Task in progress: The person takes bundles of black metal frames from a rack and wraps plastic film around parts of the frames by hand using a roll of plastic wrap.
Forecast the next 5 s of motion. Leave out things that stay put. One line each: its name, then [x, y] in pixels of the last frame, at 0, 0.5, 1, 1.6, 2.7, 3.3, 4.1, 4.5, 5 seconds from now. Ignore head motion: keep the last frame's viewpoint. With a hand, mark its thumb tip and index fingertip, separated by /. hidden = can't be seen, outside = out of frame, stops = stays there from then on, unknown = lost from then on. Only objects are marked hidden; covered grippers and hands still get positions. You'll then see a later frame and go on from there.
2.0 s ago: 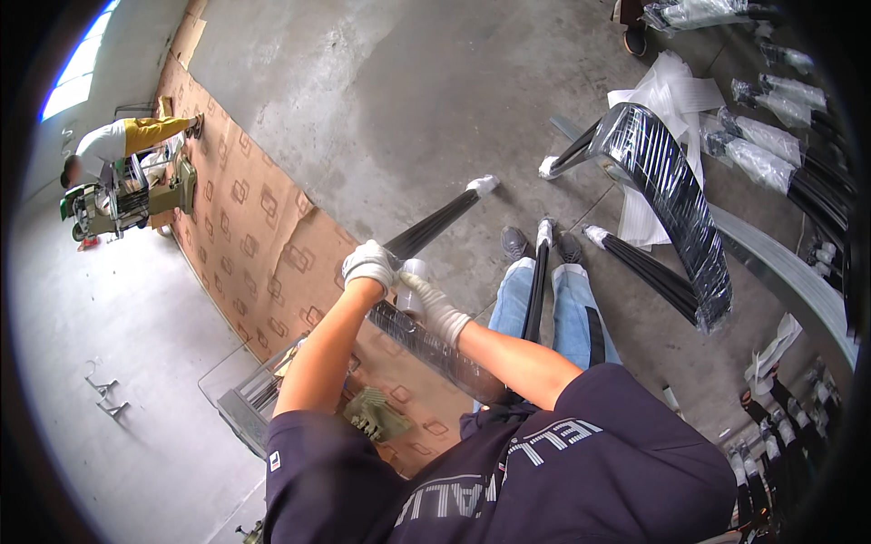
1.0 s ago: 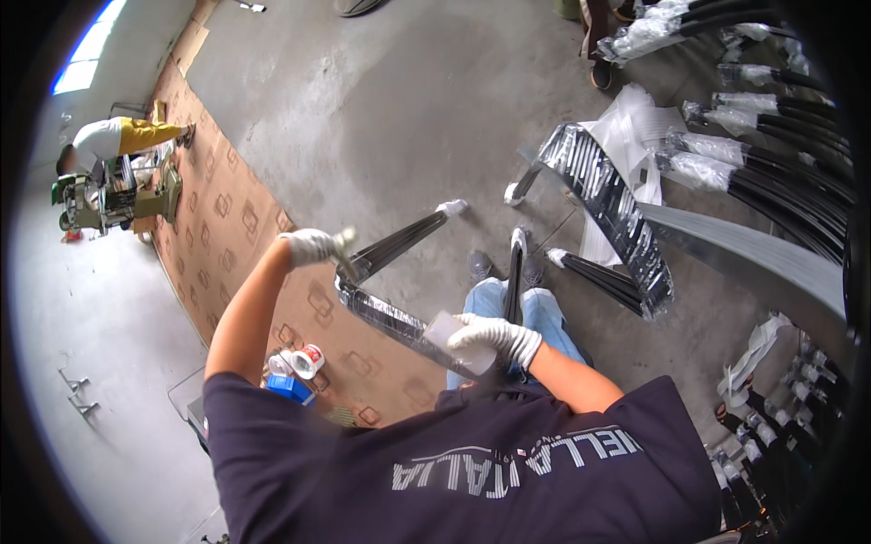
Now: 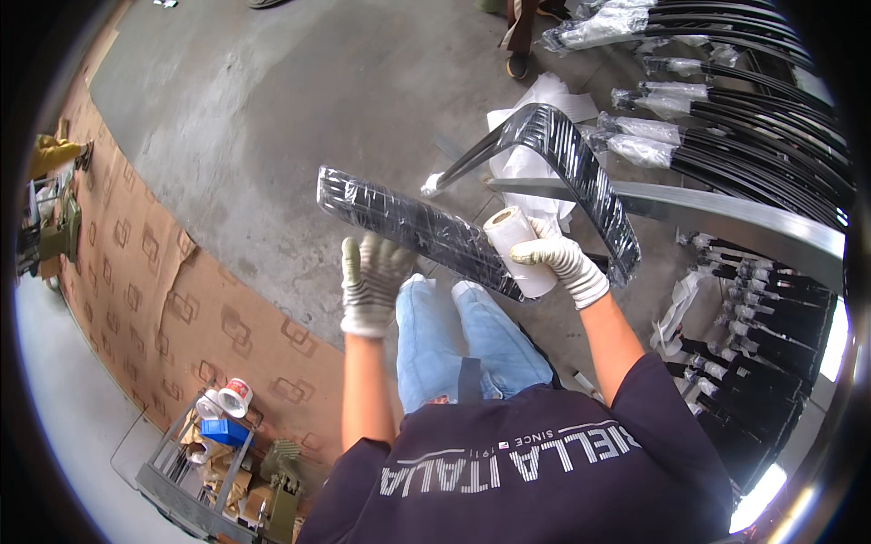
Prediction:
roll of plastic wrap: [519, 252] [518, 278] [592, 262] [610, 351] [782, 343] [804, 274] [796, 263] [821, 317] [819, 380]
bundle of black U-shaped frames: [422, 231] [449, 278] [519, 244] [549, 210] [676, 311] stops
left hand: [341, 240]/[387, 217] [363, 246]/[399, 220] [451, 172]/[482, 171] [486, 146]/[502, 144] [792, 341]/[797, 328] unknown
right hand: [515, 253]/[500, 230] [506, 271]/[506, 257] [596, 247]/[589, 240] [617, 346]/[619, 329] [788, 345]/[786, 330] [807, 287]/[811, 251] [786, 292]/[797, 258] [808, 343]/[821, 323] [803, 401]/[818, 385]

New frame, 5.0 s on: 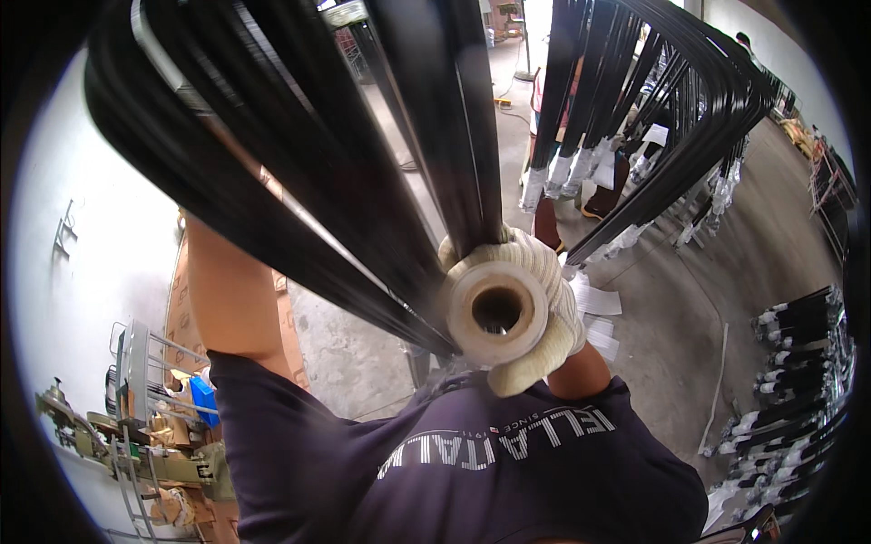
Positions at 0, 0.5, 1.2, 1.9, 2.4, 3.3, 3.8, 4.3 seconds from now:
roll of plastic wrap: [497, 313] [298, 385] [230, 429] [271, 453] [381, 286] [377, 281] [351, 281] [345, 283]
bundle of black U-shaped frames: [259, 136] [113, 246] [129, 302] [210, 397] [209, 387] [217, 334] [228, 334] [237, 343]
left hand: [182, 87]/[222, 56] [114, 174]/[143, 136] [116, 346]/[129, 311] [238, 481]/[225, 456] [233, 468]/[223, 450] [248, 386]/[251, 389] [263, 379]/[266, 383] [268, 366]/[269, 370]
right hand: [498, 405]/[459, 302] [314, 432]/[284, 370] [252, 448]/[248, 422] [278, 466]/[282, 452] [388, 265]/[383, 268] [408, 281]/[377, 267] [368, 279]/[350, 266] [361, 282]/[343, 271]

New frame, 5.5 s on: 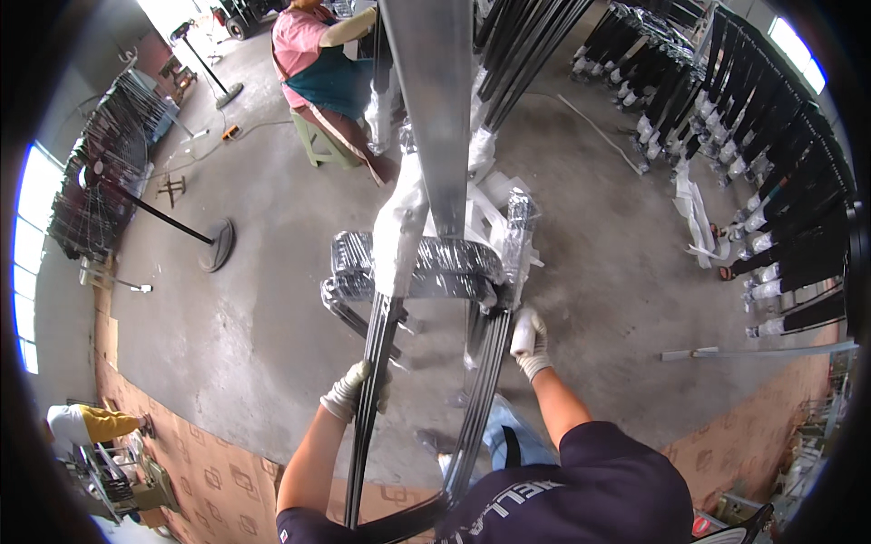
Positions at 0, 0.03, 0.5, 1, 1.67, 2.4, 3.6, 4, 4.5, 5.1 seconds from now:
roll of plastic wrap: [523, 333] [522, 334] [539, 328] [509, 442] outside hidden [607, 385] [620, 395] [720, 388] [629, 458]
bundle of black U-shaped frames: [401, 524] [400, 520] [414, 488] [426, 508] outside [578, 473] [531, 420] [523, 434] stops
left hand: [357, 364]/[385, 381] [358, 360]/[387, 379] [325, 377]/[356, 402] [358, 481]/[365, 487] [360, 541]/[365, 542] [469, 501]/[466, 502] [495, 467]/[491, 476] [505, 466]/[503, 472] [517, 458]/[522, 458] [535, 428]/[545, 428]
right hand: [538, 316]/[525, 311] [536, 317]/[524, 310] [561, 309]/[512, 299] [552, 425]/[508, 433] outside [676, 416]/[661, 415] [610, 387]/[603, 389] [630, 396]/[624, 399] [709, 388]/[717, 378] [621, 479]/[623, 445]

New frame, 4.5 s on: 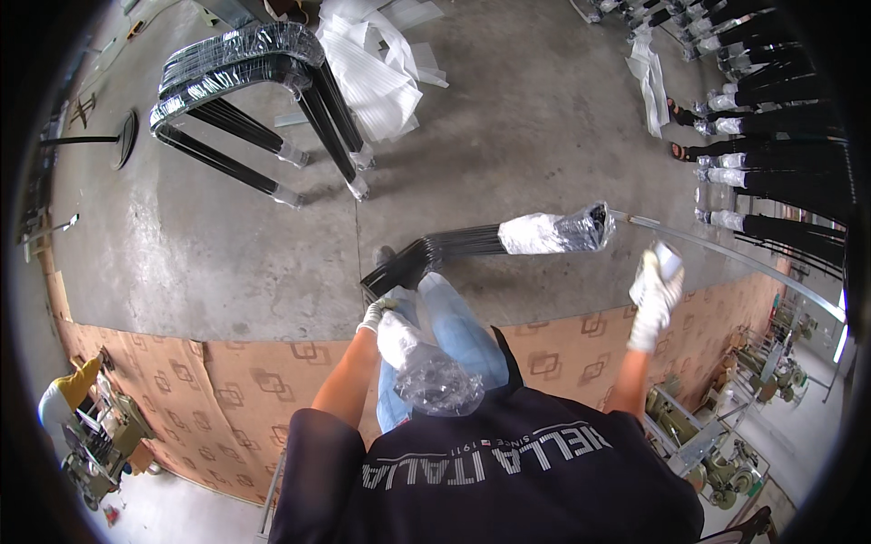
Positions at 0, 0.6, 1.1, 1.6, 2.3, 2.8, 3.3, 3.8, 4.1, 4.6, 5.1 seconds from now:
roll of plastic wrap: [663, 264] [497, 323] [596, 295] [675, 261] [522, 222] [240, 300] [200, 345] [172, 362] [198, 306] [234, 171] [259, 175]
bundle of black U-shaped frames: [401, 267] [397, 261] [393, 260] [360, 267] [201, 420] [217, 281] [251, 288] [248, 295] [258, 258] [266, 171] [284, 178]
left hand: [394, 299]/[402, 300] [415, 262]/[427, 263] [390, 303]/[396, 285] [368, 302]/[365, 288] [242, 500]/[201, 446] [221, 384]/[208, 335] [238, 380]/[241, 339] [239, 379]/[240, 344] [264, 319]/[268, 295] [279, 192]/[288, 173] [169, 200]/[191, 169]
right hand: [647, 256]/[660, 249] [482, 354]/[487, 297] [592, 264]/[602, 250] [699, 252]/[672, 214] [545, 207]/[515, 213] [216, 271]/[217, 290] [175, 347]/[192, 346] [153, 361]/[165, 360] [177, 307]/[187, 305] [210, 173]/[219, 173] [238, 180]/[242, 179]

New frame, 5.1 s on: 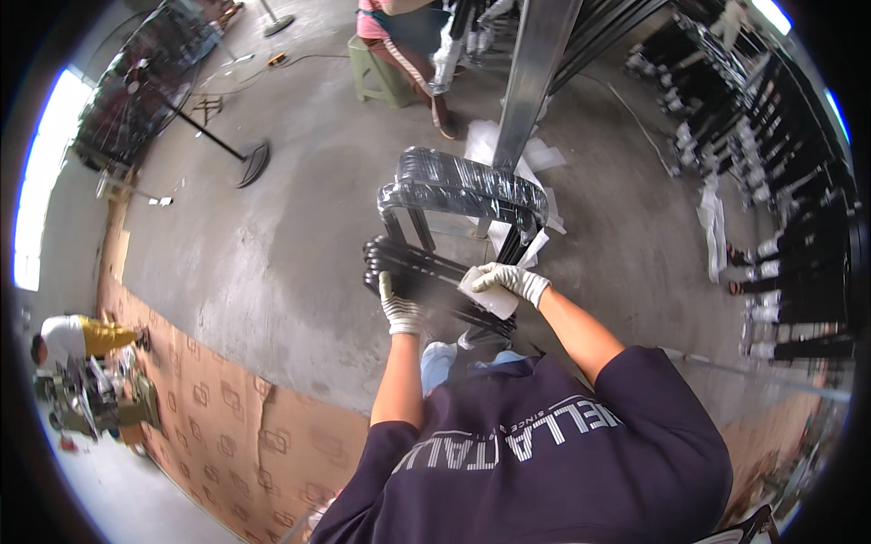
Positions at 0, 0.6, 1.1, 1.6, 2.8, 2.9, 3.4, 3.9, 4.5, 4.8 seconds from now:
roll of plastic wrap: [489, 291] [505, 282] [526, 276] [547, 269] [552, 324] [550, 302] [532, 274] [499, 299] hidden hidden
bundle of black U-shaped frames: [435, 283] [457, 283] [456, 253] [423, 244] [423, 244] [423, 244] [426, 280] [413, 322] [432, 303] [423, 300]
left hand: [382, 274]/[403, 256] [365, 256]/[391, 233] [396, 238]/[413, 234] [533, 292]/[526, 263] [488, 319]/[490, 316] [485, 310]/[485, 306] [491, 291]/[498, 285] [483, 336]/[486, 327] [474, 316]/[459, 319] [458, 325]/[450, 319]
right hand: [475, 290]/[466, 288] [488, 270]/[485, 272] [522, 258]/[520, 255] [551, 277]/[548, 254] [545, 320]/[548, 298] [537, 303]/[551, 277] [519, 293]/[526, 263] [502, 313]/[495, 284] [475, 310]/[464, 312] [498, 339]/[493, 295]

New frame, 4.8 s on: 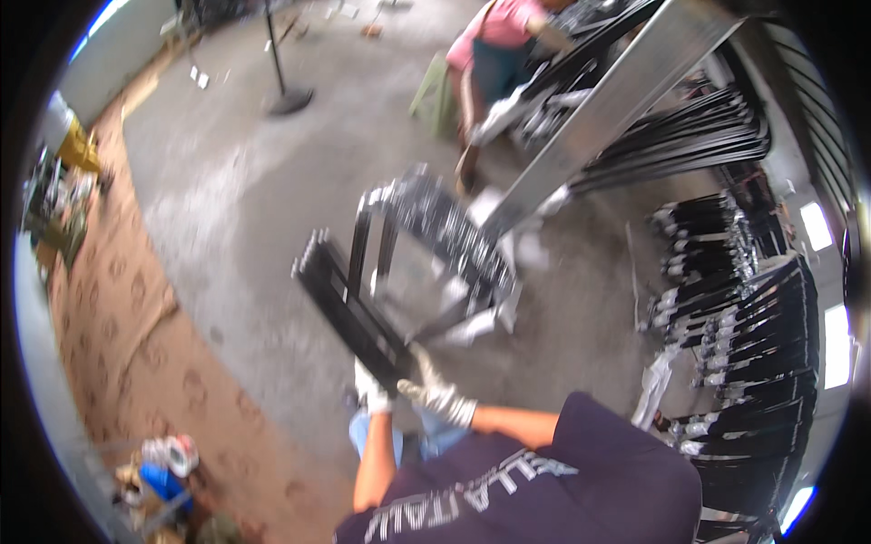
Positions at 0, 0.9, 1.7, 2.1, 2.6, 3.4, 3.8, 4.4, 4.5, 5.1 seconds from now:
roll of plastic wrap: hidden [381, 351] [388, 419] [349, 429] [346, 375] hidden hidden hidden [316, 425] [372, 407]
bundle of black U-shaped frames: [354, 313] [373, 291] [334, 327] [293, 362] [277, 374] [260, 349] [291, 355] [302, 347] [301, 348] [288, 386]
left hand: [370, 353]/[366, 344] [399, 347]/[384, 338] [407, 432]/[395, 407] [352, 449]/[352, 426] [298, 407]/[311, 383] [301, 371]/[305, 373] [311, 373]/[299, 376] [331, 398]/[326, 380] [334, 423]/[313, 403] [308, 434]/[317, 409]
right hand: [399, 387]/[418, 346] [392, 361]/[426, 337] [412, 374]/[373, 365] [362, 455]/[354, 395] [358, 402]/[348, 375] [306, 370]/[302, 368] [343, 420]/[350, 382] [341, 405]/[353, 377] [342, 414]/[349, 385] [370, 438]/[360, 405]

